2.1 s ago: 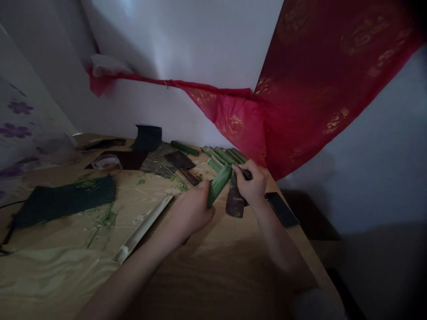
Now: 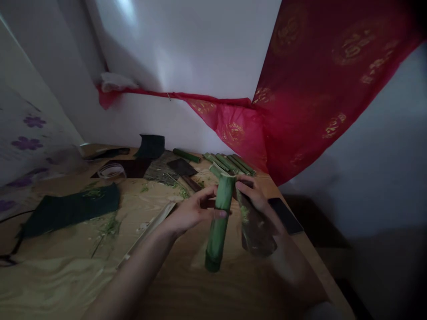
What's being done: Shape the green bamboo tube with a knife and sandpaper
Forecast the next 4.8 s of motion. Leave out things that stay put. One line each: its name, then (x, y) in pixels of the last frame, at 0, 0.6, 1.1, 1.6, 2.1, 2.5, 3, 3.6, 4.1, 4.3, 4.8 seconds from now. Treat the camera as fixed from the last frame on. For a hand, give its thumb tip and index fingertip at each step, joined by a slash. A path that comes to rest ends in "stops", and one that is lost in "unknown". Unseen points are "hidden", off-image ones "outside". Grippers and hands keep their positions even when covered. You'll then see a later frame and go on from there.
green bamboo tube: (220, 222) (208, 220) (205, 229) (203, 227) (201, 224) (202, 228) (199, 223) (196, 224) (196, 224) (194, 225) (201, 222)
folded brown sandpaper: hidden (237, 207) (236, 198) (232, 201) (235, 204) (235, 203) (234, 201) (234, 198) (232, 201) (233, 194) (232, 207)
left hand: (230, 212)/(230, 201) (213, 184)/(220, 194) (218, 187)/(220, 198) (221, 190)/(221, 192) (222, 191)/(220, 194) (220, 194)/(220, 193) (221, 204)/(219, 193) (220, 205)/(217, 194) (219, 205)/(217, 195) (219, 206)/(217, 196) (220, 200)/(217, 190)

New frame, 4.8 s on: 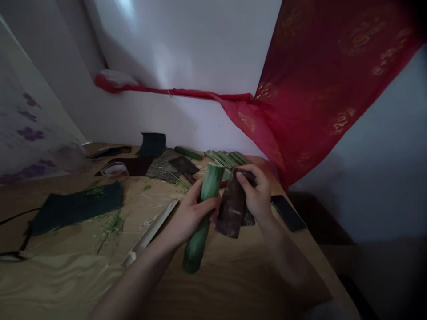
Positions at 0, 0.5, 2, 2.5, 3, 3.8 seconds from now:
green bamboo tube: (203, 219) (195, 204) hidden hidden hidden (201, 230)
folded brown sandpaper: (234, 204) (227, 191) (249, 199) (231, 203) (233, 193) (232, 173)
left hand: (222, 197)/(219, 187) (222, 190)/(208, 180) unknown
right hand: (237, 173)/(236, 171) (224, 185)/(228, 168) (231, 188)/(231, 185) (225, 188)/(224, 183) (227, 188)/(225, 185) (223, 185)/(228, 186)

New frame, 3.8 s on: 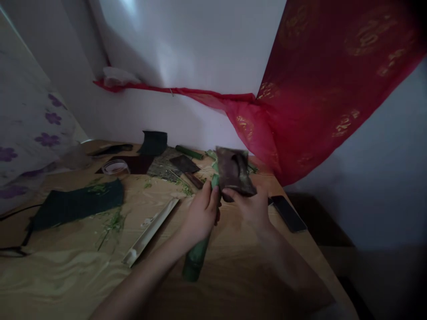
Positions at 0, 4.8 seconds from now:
green bamboo tube: (203, 229) (196, 219)
folded brown sandpaper: (234, 173) (261, 172)
left hand: (221, 186)/(220, 196) (201, 173)/(210, 181)
right hand: (225, 185)/(230, 186) (241, 185)/(243, 176)

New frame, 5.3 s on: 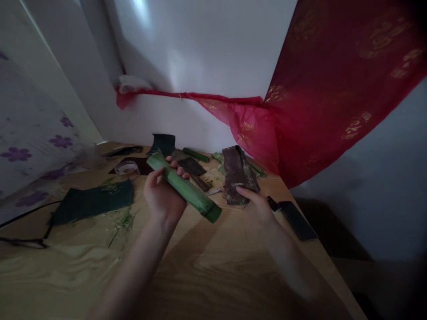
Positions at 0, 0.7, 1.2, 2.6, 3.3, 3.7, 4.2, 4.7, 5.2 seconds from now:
green bamboo tube: (184, 188) (200, 182) (227, 224) hidden (206, 207) (208, 206) (211, 204) (189, 198) (204, 201)
folded brown sandpaper: (238, 175) (248, 176) (256, 170) (219, 221) (206, 258) (215, 224) (209, 261) (207, 271) (206, 278)
left hand: (168, 170)/(169, 160) (183, 173)/(196, 167) (198, 177)/(223, 184) unknown
right hand: (233, 189)/(231, 180) (242, 181)/(237, 180) (251, 173)/(249, 171) (223, 212)/(223, 196) (225, 230)/(211, 219) (225, 214)/(220, 204) (229, 231)/(215, 219) (223, 243)/(208, 228) (225, 240)/(213, 228)

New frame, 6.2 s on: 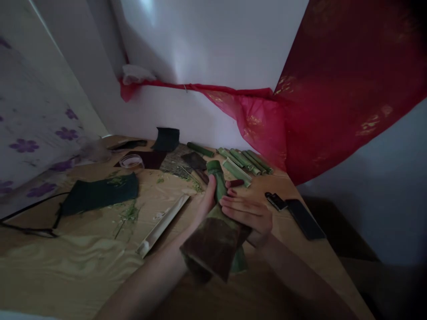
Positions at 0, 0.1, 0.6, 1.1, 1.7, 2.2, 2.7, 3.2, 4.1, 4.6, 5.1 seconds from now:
green bamboo tube: (223, 203) (221, 198) (199, 188) (210, 197) (221, 209) (203, 196) (227, 214) (211, 201) (202, 190) (213, 205) (225, 220)
folded brown sandpaper: (215, 242) (214, 235) (213, 263) (202, 252) (208, 238) (211, 271) (253, 191) (253, 180) (225, 180) (224, 177) hidden
left hand: (212, 172)/(226, 184) (210, 173)/(223, 183) (174, 157)/(196, 165) (196, 167)/(212, 178) (209, 170)/(223, 181) (187, 158)/(203, 167) (212, 170)/(229, 178) (202, 163)/(215, 170) (218, 175)/(203, 175) unknown
right hand: (235, 221)/(222, 212) (234, 217)/(221, 209) (232, 230)/(216, 220) (229, 225)/(212, 218) (232, 217)/(220, 208) (235, 234)/(216, 225) (236, 199)/(234, 187) (234, 195)/(233, 184) (223, 199)/(228, 183) (233, 214)/(246, 173) unknown

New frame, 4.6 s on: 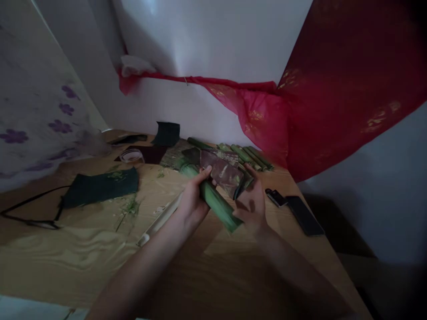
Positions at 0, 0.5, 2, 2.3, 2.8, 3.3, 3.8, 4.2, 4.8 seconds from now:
green bamboo tube: (213, 200) (224, 215) (220, 213) (215, 209) (209, 212) (207, 203) (206, 202) (213, 202) (217, 213)
folded brown sandpaper: (225, 172) hidden (241, 217) (236, 223) (235, 237) (232, 238) (232, 244) (236, 215) (245, 205)

